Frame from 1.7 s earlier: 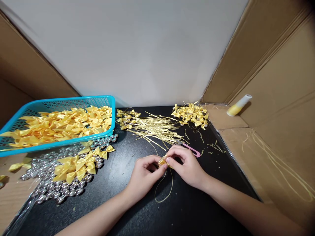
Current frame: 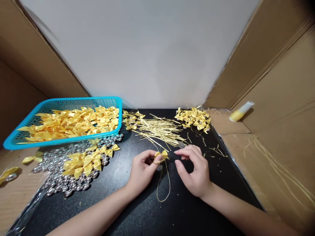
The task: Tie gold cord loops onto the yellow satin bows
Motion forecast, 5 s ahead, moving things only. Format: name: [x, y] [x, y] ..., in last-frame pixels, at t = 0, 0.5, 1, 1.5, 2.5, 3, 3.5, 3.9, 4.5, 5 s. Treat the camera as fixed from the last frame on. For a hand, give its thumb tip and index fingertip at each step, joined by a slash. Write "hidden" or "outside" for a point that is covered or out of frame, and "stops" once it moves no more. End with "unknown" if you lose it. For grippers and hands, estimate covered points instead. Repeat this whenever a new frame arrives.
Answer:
yellow satin bow: [161, 155] [162, 157] [166, 161] [166, 163] [168, 166] [163, 159] [162, 156] [161, 156] [164, 158] [164, 164]
gold cord loop: [163, 185] [162, 183] [166, 177] [164, 180] [173, 166] [171, 168] [172, 157] [163, 178] [165, 168] [169, 177]
left hand: [162, 157]/[161, 161] [164, 158]/[162, 162] [166, 163]/[164, 167] [166, 164]/[165, 168] [167, 167]/[166, 172] [163, 160]/[161, 166] [162, 159]/[160, 164] [162, 156]/[159, 162] [164, 158]/[162, 164] [168, 164]/[166, 170]
right hand: [174, 161]/[172, 158] [166, 167]/[165, 171] [173, 155]/[169, 161] [169, 167]/[169, 171] [175, 149]/[177, 154] [177, 172]/[178, 178] [180, 154]/[183, 160] [170, 203]/[169, 211] [185, 160]/[181, 164] [168, 161]/[167, 165]

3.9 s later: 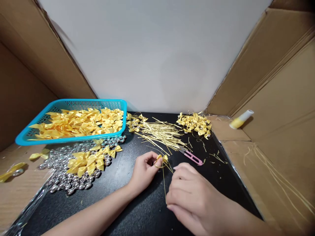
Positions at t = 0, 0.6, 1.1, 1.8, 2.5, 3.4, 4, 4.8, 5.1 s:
yellow satin bow: [162, 159] [165, 161] [165, 167] [169, 167] stops
gold cord loop: [164, 180] [166, 170] [170, 180] [167, 178] [167, 178] [167, 179] [167, 176] [184, 152] [193, 147]
left hand: [163, 159]/[161, 165] [165, 161]/[163, 167] [170, 167]/[167, 173] [173, 167]/[170, 170] [171, 162]/[171, 169] [173, 167]/[170, 171] [173, 166]/[169, 170] [169, 161]/[169, 167] [171, 163]/[170, 166]
right hand: [171, 204]/[170, 213] [186, 163]/[183, 167] [170, 164]/[168, 168] [171, 161]/[172, 167] [171, 163]/[172, 169] [172, 157]/[173, 164] [176, 150]/[177, 154] [200, 134]/[200, 139] [231, 124]/[231, 128]

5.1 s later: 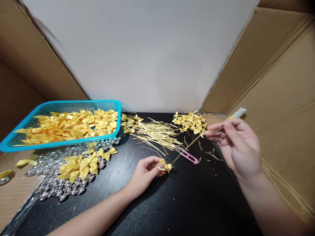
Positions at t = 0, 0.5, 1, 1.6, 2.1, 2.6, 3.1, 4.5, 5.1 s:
yellow satin bow: [166, 167] [163, 164] [152, 149] [161, 192] [157, 191] [153, 189] [153, 176] [156, 178] [154, 175]
gold cord loop: [188, 146] [208, 149] [213, 204] [181, 173] [179, 173] [176, 173] [173, 179] [159, 185] [176, 161]
left hand: [167, 163]/[166, 167] [164, 161]/[162, 156] [150, 147]/[148, 142] [164, 182]/[158, 186] [157, 189]/[159, 188] [152, 186]/[160, 182] [151, 169]/[156, 170] [152, 185]/[158, 182] [151, 181]/[156, 178]
right hand: [223, 123]/[223, 127] [280, 115]/[280, 118] unknown

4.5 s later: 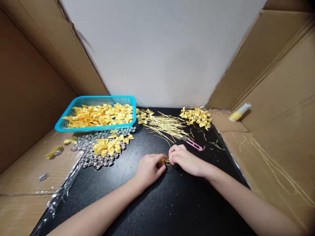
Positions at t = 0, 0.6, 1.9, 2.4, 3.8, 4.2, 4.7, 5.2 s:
yellow satin bow: [166, 160] [164, 158] [168, 149] [167, 144] [155, 116] [159, 111] [166, 105] [174, 96]
gold cord loop: [169, 164] [183, 142] [189, 142] [195, 137] [196, 128] hidden hidden hidden
left hand: [163, 164]/[167, 163] [161, 161]/[165, 160] [167, 148]/[169, 151] [167, 148]/[166, 142] [158, 109]/[158, 109] [165, 118]/[168, 117] [167, 116]/[172, 114] [171, 97]/[173, 102]
right hand: [171, 158]/[175, 168] [210, 123]/[218, 135] [213, 128]/[211, 130] [231, 127]/[236, 136] [241, 117]/[236, 119] [187, 95]/[187, 114] [170, 118]/[171, 133] [172, 97]/[174, 113]

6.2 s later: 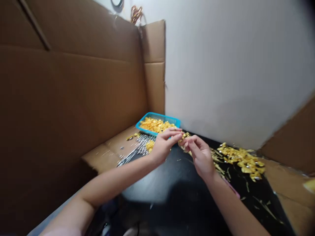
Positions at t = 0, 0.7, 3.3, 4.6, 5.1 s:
yellow satin bow: [183, 140] hidden [209, 129] [203, 128] [208, 130]
gold cord loop: hidden hidden hidden [251, 150] [205, 127]
left hand: [182, 135]/[183, 135] [128, 135]/[129, 135] [209, 126]/[204, 131] [204, 124]/[203, 120] [207, 129]/[208, 123]
right hand: [188, 139]/[184, 145] outside [215, 129]/[216, 130] unknown

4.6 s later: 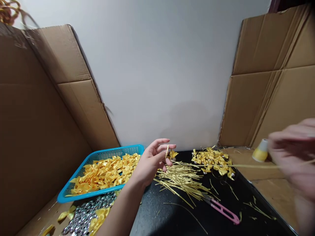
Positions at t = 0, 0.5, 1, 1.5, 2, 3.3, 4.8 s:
yellow satin bow: [173, 155] [179, 159] [179, 173] [192, 160] [186, 159] [181, 159] [180, 157]
gold cord loop: [231, 166] [174, 156] [182, 167] [195, 156] [193, 160] [179, 183] [180, 170]
left hand: [171, 150]/[169, 142] [177, 158]/[175, 146] [184, 163]/[178, 148] [195, 163]/[193, 160] [191, 157]/[196, 162] [181, 156]/[182, 166] [181, 153]/[181, 163]

